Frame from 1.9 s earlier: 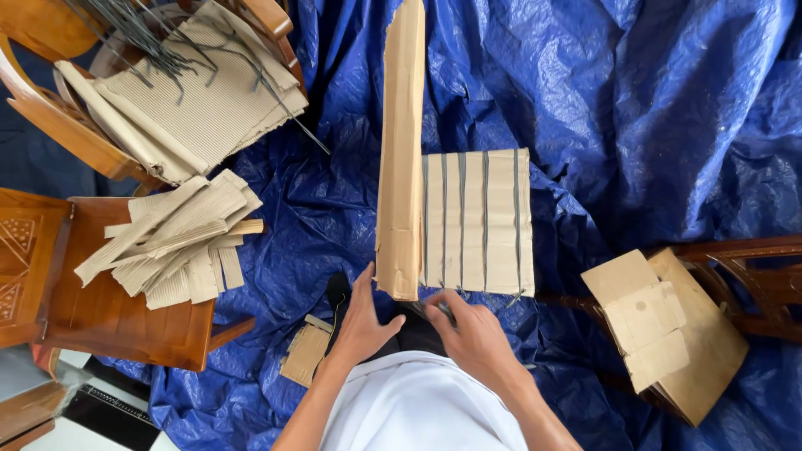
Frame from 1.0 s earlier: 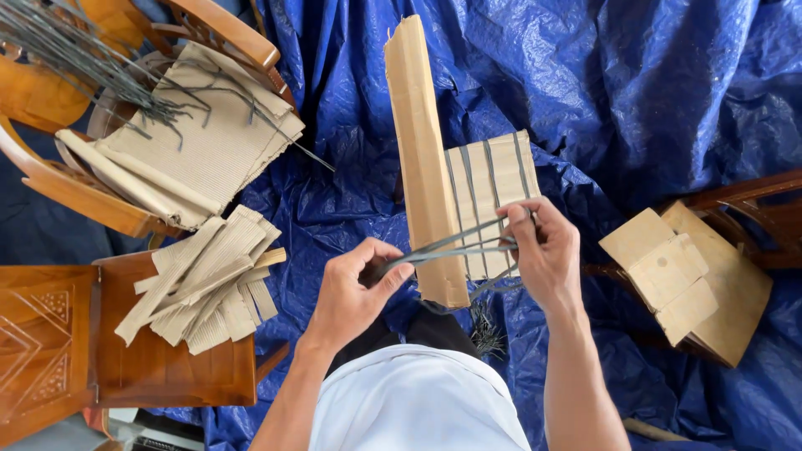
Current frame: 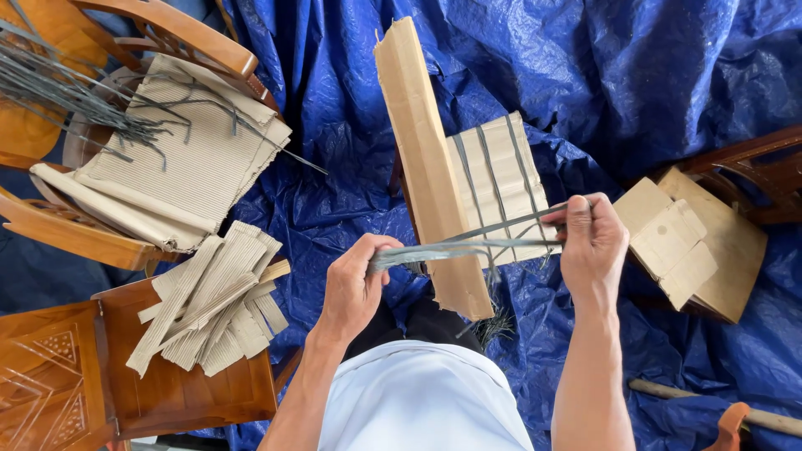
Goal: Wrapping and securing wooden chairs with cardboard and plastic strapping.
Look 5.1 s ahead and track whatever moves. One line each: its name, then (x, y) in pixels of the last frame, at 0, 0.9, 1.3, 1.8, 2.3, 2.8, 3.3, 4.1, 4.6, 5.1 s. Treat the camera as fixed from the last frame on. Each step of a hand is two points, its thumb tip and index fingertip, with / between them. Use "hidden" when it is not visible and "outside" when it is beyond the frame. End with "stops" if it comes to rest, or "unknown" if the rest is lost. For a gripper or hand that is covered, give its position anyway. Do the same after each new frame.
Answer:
grey plastic strap: (470, 243) (560, 224) (434, 231) (382, 221) (340, 21) (343, 32) (401, 89) (448, 192) (437, 298) (478, 350)
grey plastic strap: (401, 257) (258, 253) (390, 271) (223, 263) (303, 108) (332, 76) (337, 121) (393, 278) (426, 343) (432, 347)
left hand: (390, 255)/(400, 247) (261, 233)/(291, 239) (438, 307)/(445, 285) (274, 261)/(275, 263) (331, 79)/(334, 104) (362, 60)/(362, 58) (365, 120)/(372, 113) (423, 270)/(426, 287) (452, 329)/(460, 340) (471, 337)/(469, 336)
right hand: (577, 197)/(562, 215) (783, 282)/(750, 281) (462, 305)/(459, 307) (519, 182)/(511, 199) (420, 42)/(413, 54) (395, 54)/(389, 65) (416, 120)/(408, 125) (470, 252)/(461, 255) (486, 321)/(483, 329) (490, 371)/(488, 377)

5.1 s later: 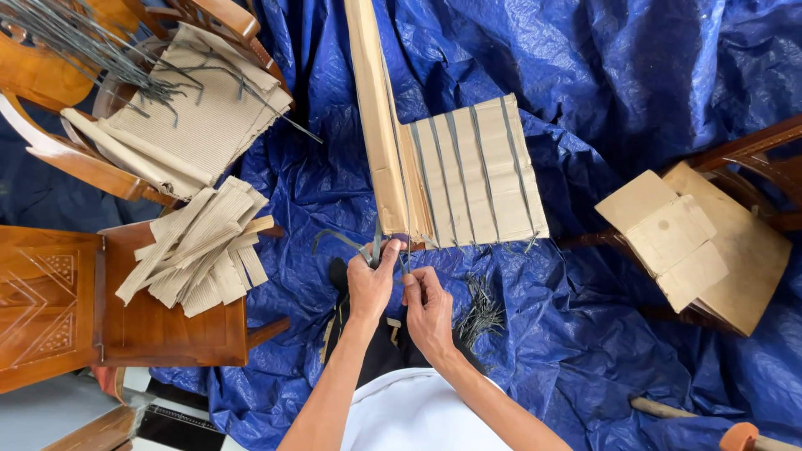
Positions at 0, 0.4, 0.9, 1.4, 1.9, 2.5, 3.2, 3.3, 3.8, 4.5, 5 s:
grey plastic strap: (401, 257) (404, 247) (425, 246) (417, 249) (414, 243) (407, 241) (407, 245) stops
grey plastic strap: (357, 248) (384, 251) (380, 248) (378, 252) (382, 257) (379, 260) (379, 262) (380, 262) (380, 265) stops
left hand: (394, 241)/(397, 247) (414, 247)/(418, 254) (412, 248)/(414, 253) (412, 253)/(413, 250) (412, 258)/(412, 266) (408, 260)/(408, 267) (409, 266)/(406, 263) (408, 268)/(404, 264) (408, 269)/(408, 266) stops
right hand: (408, 275)/(408, 284) (400, 281)/(396, 287) (432, 249)/(424, 250) (415, 251)/(414, 244) (412, 249)/(415, 242) (409, 249)/(412, 246) (411, 254)/(411, 252) (410, 255)/(409, 252) (410, 252)/(418, 248) (413, 250)/(406, 251) (409, 253)/(406, 262)

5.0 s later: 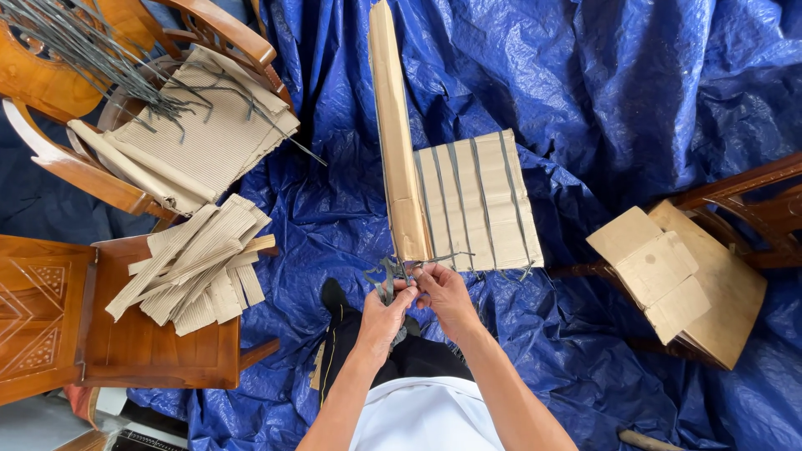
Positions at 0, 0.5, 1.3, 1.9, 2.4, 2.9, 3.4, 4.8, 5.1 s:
grey plastic strap: (417, 264) (417, 268) (421, 272) (417, 269) (415, 271) (420, 284) (420, 268) (415, 260) (425, 260)
grey plastic strap: (386, 283) (384, 284) (383, 286) (383, 289) (383, 288) (380, 287) (361, 271) (355, 253) (385, 250)
left hand: (414, 289)/(416, 288) (412, 287)/(413, 287) (413, 292)/(413, 291) (414, 292)/(414, 293) (415, 292)/(414, 294) (411, 294)/(409, 295) (388, 276)/(385, 283) (378, 252)/(367, 254) (405, 260)/(399, 250)
right hand: (418, 270)/(414, 278) (428, 275)/(425, 283) (439, 278)/(433, 275) (417, 274)/(425, 272) (418, 267)/(411, 271) (457, 276)/(447, 284) (490, 258)/(486, 264) (454, 247)/(449, 262) (455, 249)/(446, 259)

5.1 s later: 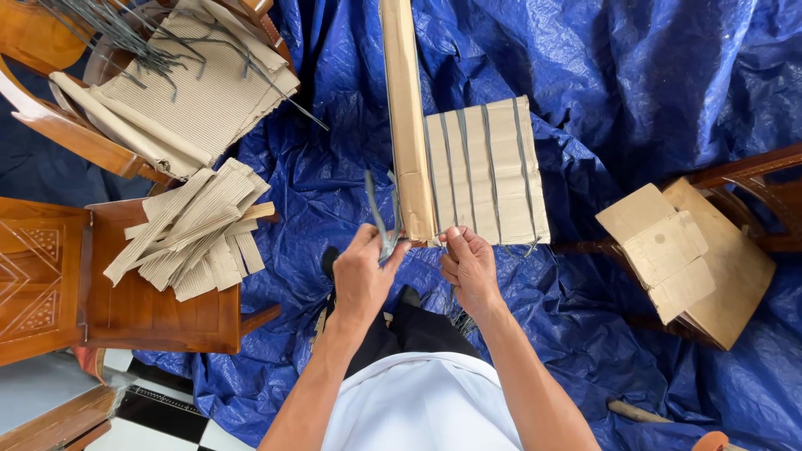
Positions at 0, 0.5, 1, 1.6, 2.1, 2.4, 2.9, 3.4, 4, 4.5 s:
grey plastic strap: (424, 242) (429, 240) (420, 245) (421, 243) (420, 239) (417, 240) (410, 242) stops
grey plastic strap: (382, 232) (389, 238) (388, 240) (383, 239) (382, 243) (380, 250) (381, 254) (381, 258) stops
left hand: (403, 242)/(397, 232) (415, 235)/(410, 241) (407, 234)/(415, 238) (416, 239)/(419, 237) (410, 240)/(411, 239) (409, 243)/(404, 247) (404, 251)/(399, 241) (405, 252)/(397, 249) stops
right hand: (454, 230)/(445, 241) (454, 236)/(444, 243) (424, 259)/(418, 269) (421, 244)/(419, 253) (422, 242)/(415, 245) (422, 239)/(417, 252) (422, 241)/(417, 251) (422, 240)/(416, 251) (428, 237)/(421, 249) (438, 232)/(429, 240)

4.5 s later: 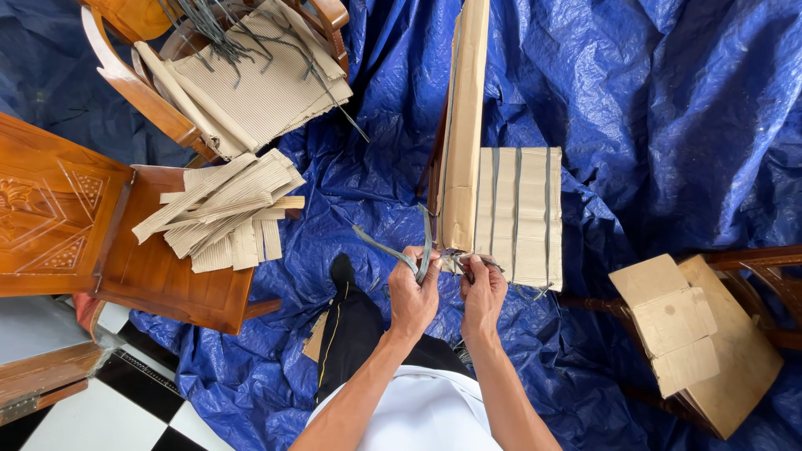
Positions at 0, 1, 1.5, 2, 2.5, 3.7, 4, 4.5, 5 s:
grey plastic strap: (452, 258) (456, 256) (455, 253) (454, 251) (438, 234) stops
grey plastic strap: (416, 262) (415, 252) (408, 253) (400, 253) (391, 283) (415, 297) (485, 268) (437, 286) (403, 302)
left hand: (439, 257)/(434, 257) (443, 250)/(435, 247) (435, 251)/(434, 254) (432, 252)/(427, 246) (387, 265)/(404, 268) (316, 266)/(333, 264) (369, 277)/(363, 269) (444, 284)/(449, 272) (312, 266)/(313, 256)
right hand: (476, 256)/(465, 262) (480, 262)/(468, 268) (489, 259)/(476, 263) (493, 258)/(481, 258) (415, 304)/(409, 281) (514, 308)/(500, 330) (577, 304)/(557, 299) (457, 304)/(441, 305) (538, 296)/(529, 296)

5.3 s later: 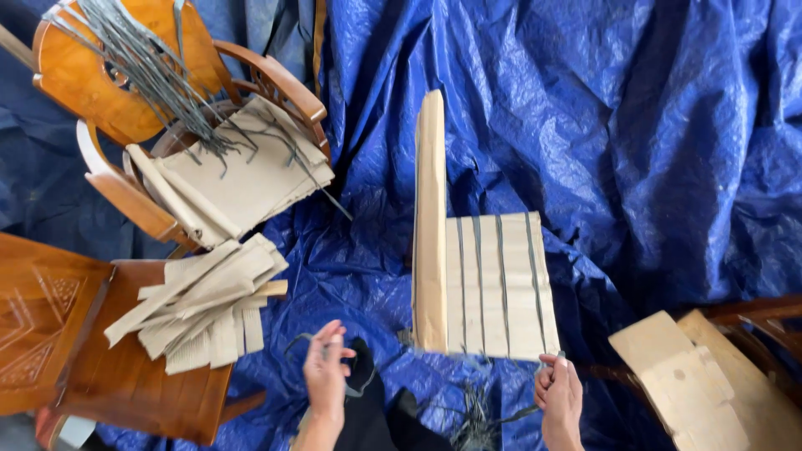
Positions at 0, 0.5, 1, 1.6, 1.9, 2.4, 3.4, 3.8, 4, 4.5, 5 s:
grey plastic strap: (445, 356) (404, 224) (429, 111) (409, 164) (439, 248) (467, 261) (425, 158) (410, 215) (449, 252) (455, 299) (424, 338)
left hand: (335, 338)/(337, 324) (421, 233)/(425, 221) (445, 141)/(446, 110) (407, 189)/(406, 195) (382, 269)/(382, 278) (365, 274)/(367, 268) (425, 161)/(423, 161) (402, 245)/(403, 251) (405, 262)/(408, 272) (419, 314)/(423, 323) (419, 352)/(417, 360)
right hand: (561, 358)/(543, 359) (463, 204)/(453, 198) (466, 141)/(460, 133) (460, 187)/(461, 183) (448, 268)/(445, 270) (462, 282)/(459, 276) (461, 159)/(461, 150) (462, 247)/(456, 252) (456, 291)/(449, 296) (457, 346)/(446, 348) (450, 361)/(442, 344)

